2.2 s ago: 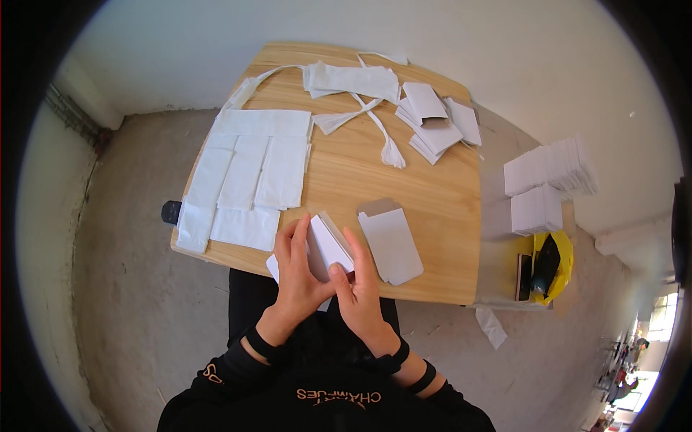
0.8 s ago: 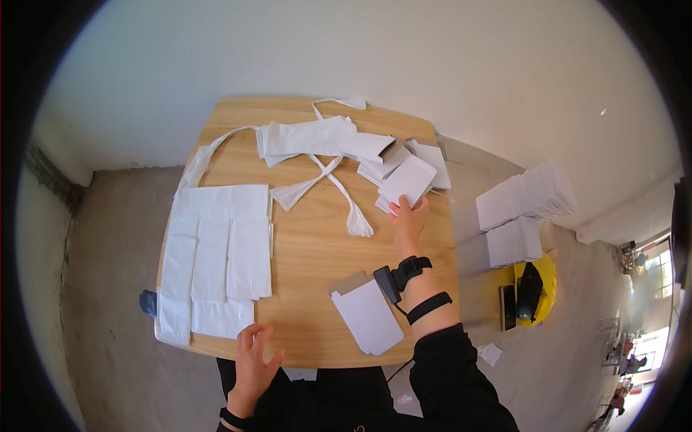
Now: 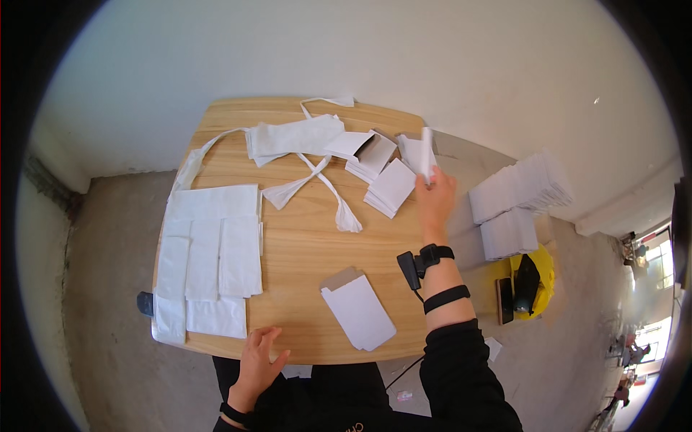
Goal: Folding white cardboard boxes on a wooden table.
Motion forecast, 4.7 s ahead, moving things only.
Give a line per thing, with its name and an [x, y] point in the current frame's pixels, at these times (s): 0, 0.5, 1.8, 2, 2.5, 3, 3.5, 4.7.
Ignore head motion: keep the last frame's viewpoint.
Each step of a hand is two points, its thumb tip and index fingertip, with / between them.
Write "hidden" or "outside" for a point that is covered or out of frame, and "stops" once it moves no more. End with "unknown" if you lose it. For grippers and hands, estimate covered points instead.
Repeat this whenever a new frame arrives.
white cardboard box: [428, 156] [398, 180] stops
white cardboard box: [358, 310] [358, 310] [362, 308] [354, 312] [300, 329] [302, 359] [307, 386] [305, 387]
left hand: [285, 353]/[278, 332] [276, 351]/[268, 331] [352, 340]/[344, 318] [346, 337]/[340, 317] [329, 348]/[297, 297] [308, 369]/[303, 329] [311, 378]/[291, 351] [306, 389]/[277, 355]
right hand: [422, 177]/[433, 169] [435, 198]/[451, 204] [376, 312]/[385, 298] [376, 312]/[382, 300] [322, 356]/[324, 336] [306, 386]/[309, 319] [319, 398]/[303, 345] [327, 390]/[297, 361]

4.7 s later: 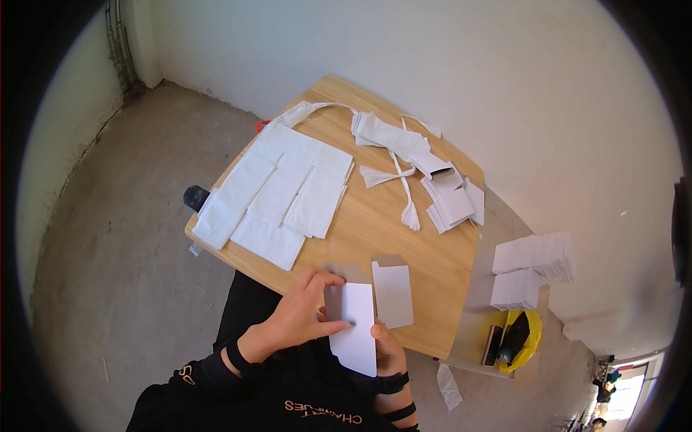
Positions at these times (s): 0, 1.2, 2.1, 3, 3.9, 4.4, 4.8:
white cardboard box: [353, 322] [342, 333] [342, 315] [350, 303] [334, 295] [344, 296] [349, 294]
left hand: [347, 327]/[340, 285] [334, 335]/[331, 324] [352, 304]/[329, 259] [344, 281]/[343, 276] [325, 274]/[334, 267] [338, 282]/[335, 280] [343, 296]/[336, 290]
right hand: [377, 327]/[337, 305] [361, 343]/[327, 311] [350, 328]/[335, 296] [345, 304]/[346, 291] [365, 293]/[353, 292] [371, 292]/[371, 289] [378, 289]/[373, 283]

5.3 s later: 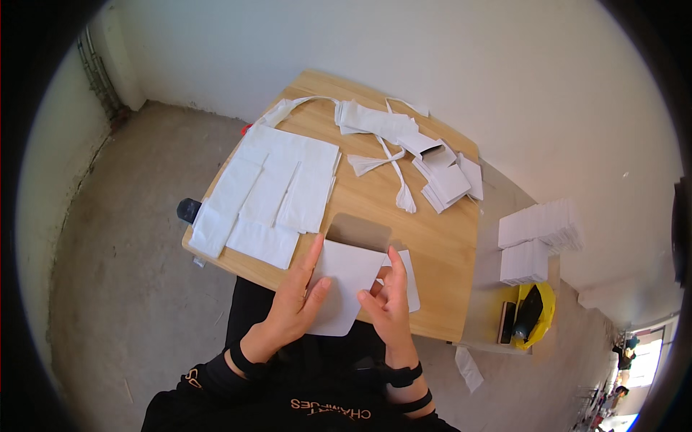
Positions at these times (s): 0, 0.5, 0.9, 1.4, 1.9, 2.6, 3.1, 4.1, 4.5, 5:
white cardboard box: [345, 281] [328, 333] [329, 336] [331, 335] [329, 344] [328, 345] [317, 288] [310, 291] stops
left hand: [327, 281]/[316, 237] [318, 318]/[315, 301] [314, 309]/[309, 310] [313, 314]/[312, 298] [313, 320]/[317, 309] [314, 314]/[314, 309] [341, 305]/[302, 242] [333, 313]/[328, 256] stops
right hand: [363, 293]/[392, 250] [351, 324]/[356, 298] [356, 316]/[362, 289] [357, 317]/[362, 285] [351, 324]/[351, 314] [345, 322]/[342, 307] [339, 283]/[346, 268] [343, 282]/[347, 265] [350, 279]/[344, 268] [349, 283]/[350, 271]

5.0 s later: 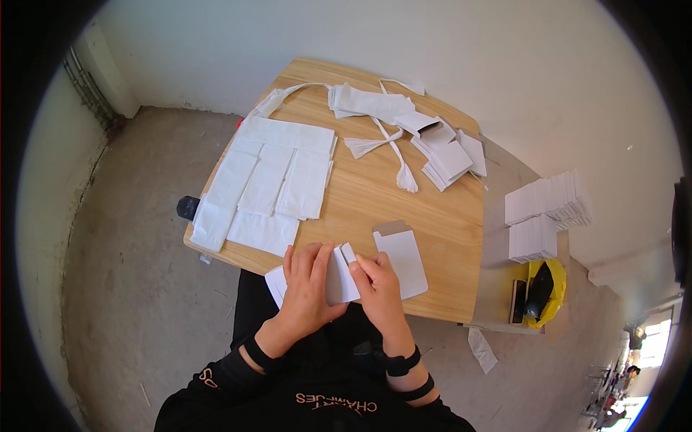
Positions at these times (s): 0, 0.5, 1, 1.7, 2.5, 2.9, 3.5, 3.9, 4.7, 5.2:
white cardboard box: [314, 280] [316, 280] [316, 277] [333, 311] [337, 332] [350, 330] [462, 168] [459, 153] stops
left hand: [341, 302]/[331, 242] [337, 304]/[327, 243] [340, 299]/[321, 236] [330, 283]/[327, 265] [314, 310]/[318, 300] [321, 303]/[327, 293] [304, 296]/[305, 281] [307, 297]/[306, 283] [380, 276]/[380, 270] [379, 276]/[378, 269]
right hand: [351, 267]/[351, 254] [347, 275]/[349, 259] [343, 275]/[344, 256] [354, 282]/[353, 266] [349, 311]/[348, 301] [356, 304]/[352, 295] [447, 180]/[441, 179] [425, 184]/[421, 186] [409, 269]/[412, 263] [407, 268]/[417, 255]

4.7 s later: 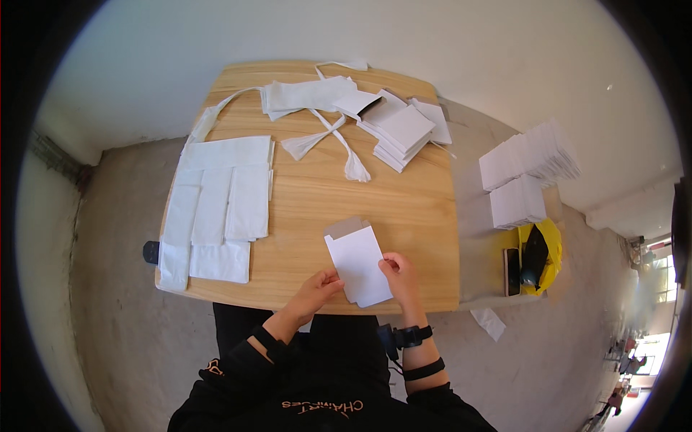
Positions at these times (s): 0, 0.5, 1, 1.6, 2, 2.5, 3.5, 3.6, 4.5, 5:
white cardboard box: [359, 262] [355, 259] [333, 255] [340, 273] [357, 305] [338, 325] [329, 299] [329, 299] [318, 300] [328, 295]
left hand: [344, 282]/[347, 273] [344, 281]/[345, 271] [340, 272]/[316, 247] [337, 299]/[328, 254] [358, 319]/[341, 263] [334, 317]/[318, 292] [306, 282]/[312, 266] [305, 282]/[312, 266] [292, 276]/[310, 275] [311, 287]/[312, 288]
right hand: [379, 264]/[382, 256] [375, 266]/[383, 250] [358, 275]/[361, 264] [327, 324]/[341, 250] [382, 310]/[343, 272] [360, 321]/[319, 301] [353, 290]/[337, 281] [352, 289]/[336, 280] [348, 284]/[334, 275] [354, 284]/[361, 266]

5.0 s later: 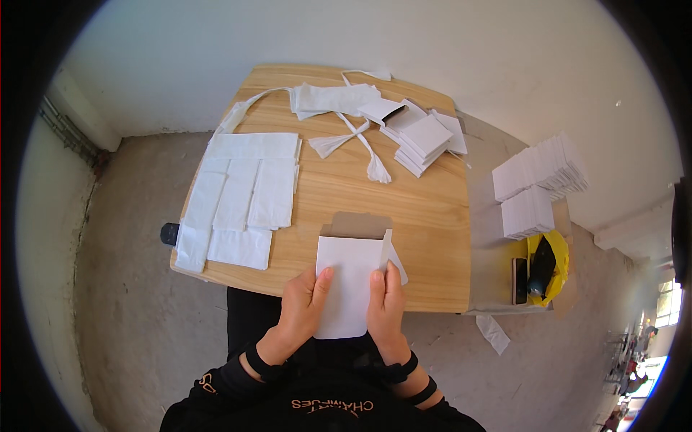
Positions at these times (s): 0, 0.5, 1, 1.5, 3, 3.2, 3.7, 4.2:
white cardboard box: [348, 280] [338, 292] [326, 333] [324, 328] [316, 279] [305, 282] [305, 287] [305, 289]
left hand: [331, 272]/[331, 276] [323, 290]/[307, 240] [312, 318]/[304, 309] [305, 304]/[305, 276] [343, 309]/[308, 244] [334, 302]/[306, 240] [335, 306]/[321, 252] [334, 307]/[321, 253]
right hand: [372, 273]/[379, 258] [361, 298]/[379, 247] [347, 325]/[344, 306] [347, 314]/[350, 277] [342, 268]/[349, 254] [334, 273]/[336, 260] [345, 271]/[340, 263] [344, 272]/[344, 261]

